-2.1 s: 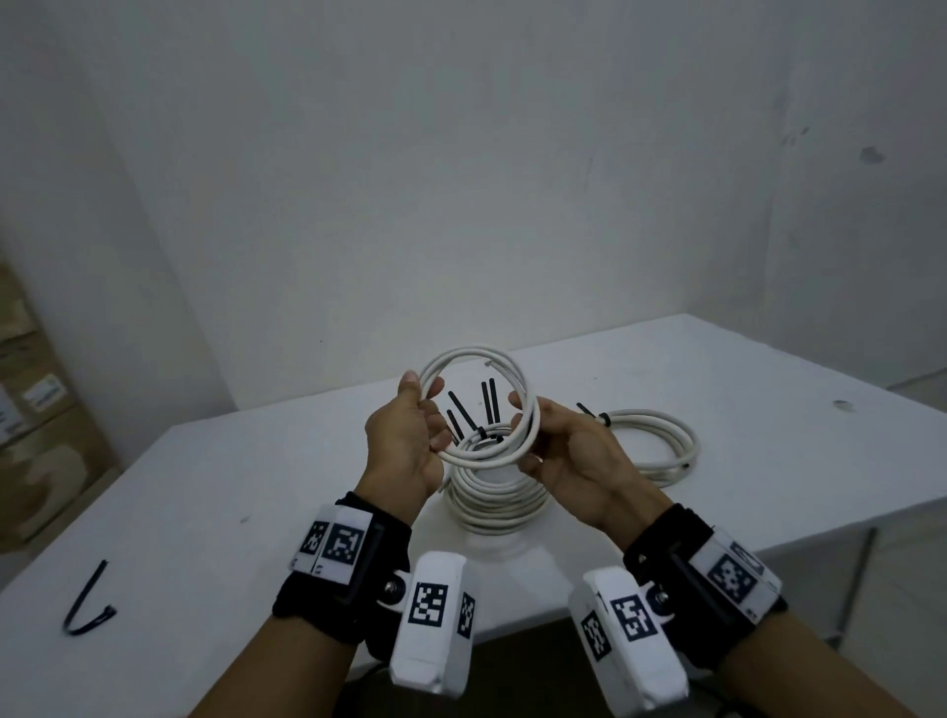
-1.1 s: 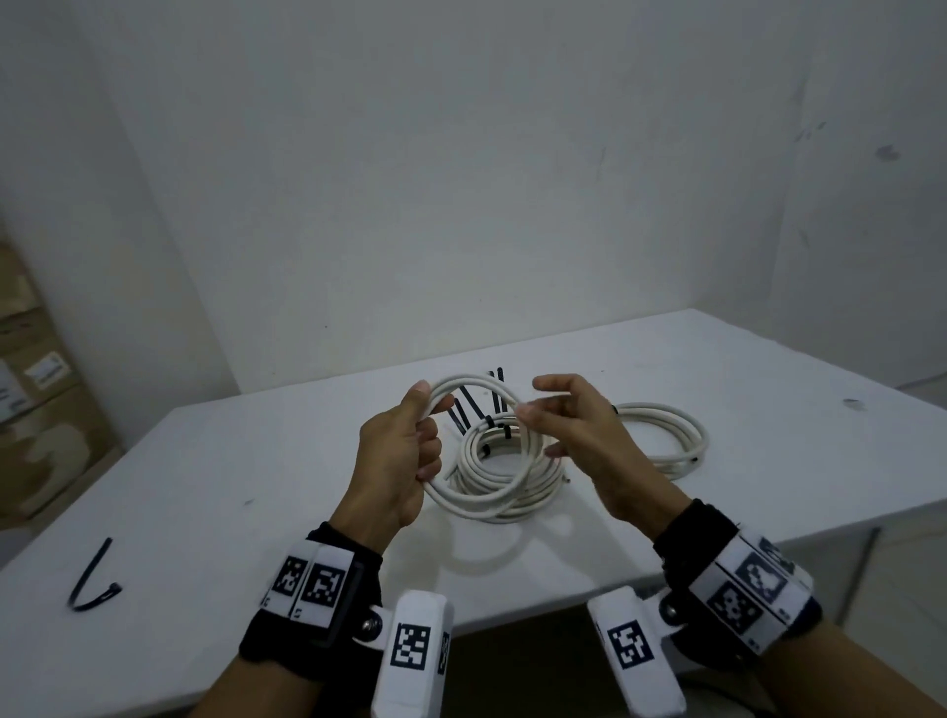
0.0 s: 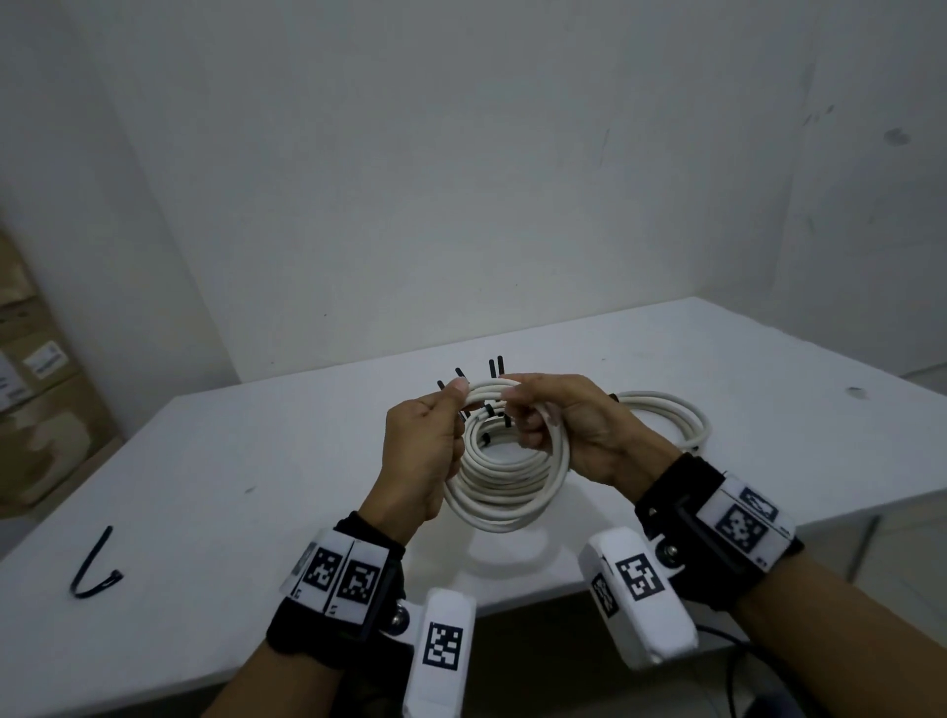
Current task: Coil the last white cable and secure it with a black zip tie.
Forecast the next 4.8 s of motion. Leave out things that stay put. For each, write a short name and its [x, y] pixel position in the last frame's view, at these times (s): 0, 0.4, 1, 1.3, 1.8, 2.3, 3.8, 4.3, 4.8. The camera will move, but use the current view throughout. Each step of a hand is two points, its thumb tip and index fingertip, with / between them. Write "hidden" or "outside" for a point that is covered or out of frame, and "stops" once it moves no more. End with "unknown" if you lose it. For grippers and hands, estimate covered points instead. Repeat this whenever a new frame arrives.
small coil of white cable: [506, 454] [500, 454] [506, 459] [501, 469] [490, 483] [430, 471] [46, 607] [363, 480] [511, 458]
black zip tie: [92, 571] [92, 571] [92, 571] [92, 571] [92, 571] [92, 571] [127, 540] [352, 491] [517, 364]
left hand: [459, 380]/[476, 399] [457, 377]/[469, 395] [460, 384]/[467, 399] [464, 388]/[471, 405] [467, 401]/[475, 410] [386, 412]/[380, 436] outside [337, 415]/[322, 431] [502, 390]/[505, 403]
right hand: [502, 397]/[489, 390] [507, 394]/[513, 395] [514, 393]/[519, 422] [528, 377]/[528, 410] [490, 405]/[482, 422] [458, 412]/[450, 425] [189, 534]/[190, 535] [414, 531]/[401, 533] [556, 443]/[542, 434]

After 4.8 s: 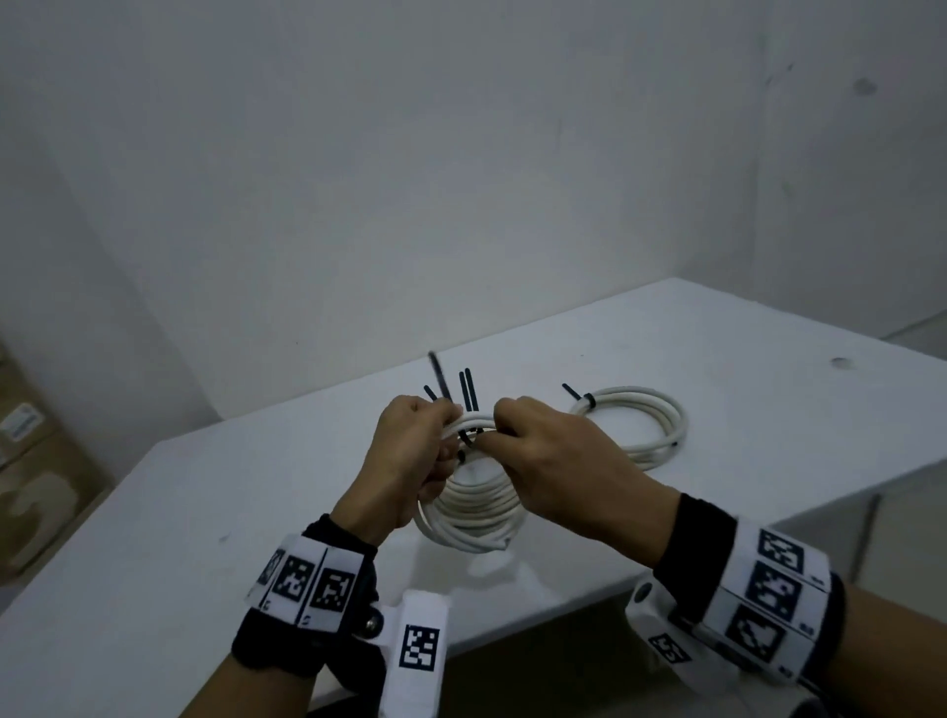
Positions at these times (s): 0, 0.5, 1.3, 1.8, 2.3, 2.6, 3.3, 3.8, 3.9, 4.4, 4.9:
small coil of white cable: [468, 486] [502, 481] [504, 472] [504, 477] [504, 479] [504, 479] [524, 518] [540, 512] [540, 501] [552, 515] [516, 479]
black zip tie: [447, 394] [521, 412] [533, 409] [533, 420] [533, 434] [533, 440] [531, 445] [539, 384] [526, 375] [518, 379] [454, 374]
left hand: [453, 413]/[455, 429] [489, 400]/[510, 392] [493, 400]/[518, 387] [491, 405]/[517, 393] [494, 411]/[517, 411] [499, 411]/[524, 401] [515, 401]/[517, 413] [533, 412]/[531, 426] [531, 398]/[525, 419] [533, 412]/[515, 433] [469, 388]/[463, 417]
right hand: [515, 464]/[498, 456] [529, 403]/[521, 383] [535, 391]/[523, 374] [533, 401]/[521, 384] [529, 413]/[518, 400] [528, 420]/[515, 405] [516, 392]/[526, 404] [530, 305]/[536, 323] [521, 322]/[522, 345] [499, 371]/[517, 391] [561, 439]/[539, 436]

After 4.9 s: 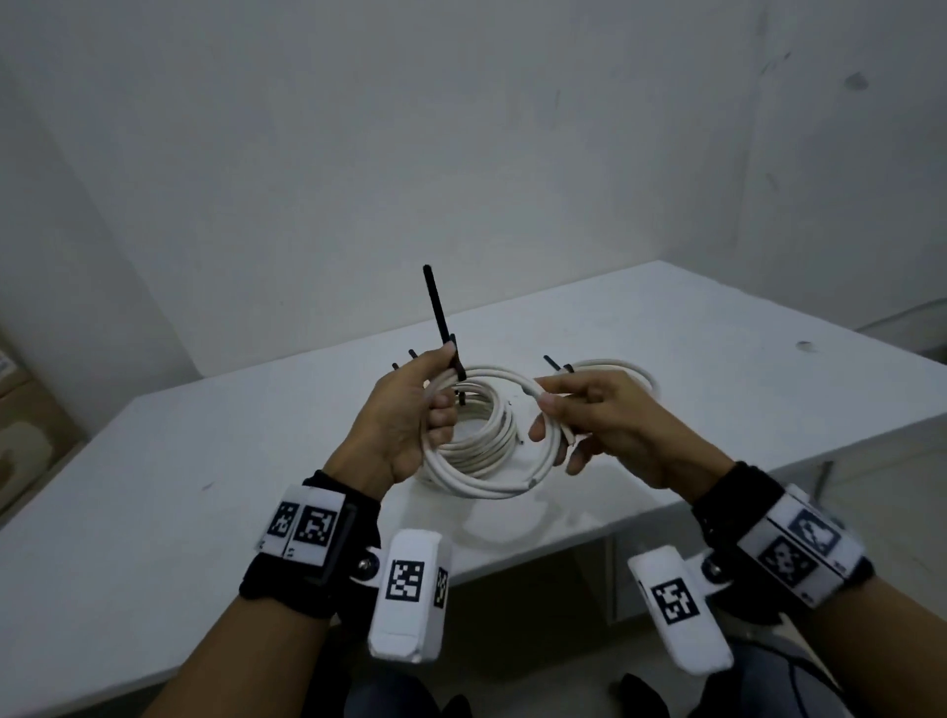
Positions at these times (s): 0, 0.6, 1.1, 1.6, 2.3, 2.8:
small coil of white cable: [494, 432] [519, 435] [526, 428] [529, 426] [595, 388] [603, 389]
black zip tie: [441, 323] [453, 337] [455, 340] [461, 329] [520, 329] [541, 346]
left hand: [454, 345]/[447, 372] [457, 393]/[475, 384] [461, 391]/[476, 381] [468, 387]/[484, 377] [559, 378]/[541, 375] [566, 380]/[559, 388]
right hand: [538, 396]/[518, 394] [538, 392]/[546, 384] [560, 397]/[549, 376] [566, 415]/[565, 381] [626, 370]/[631, 358] [634, 373]/[633, 368]

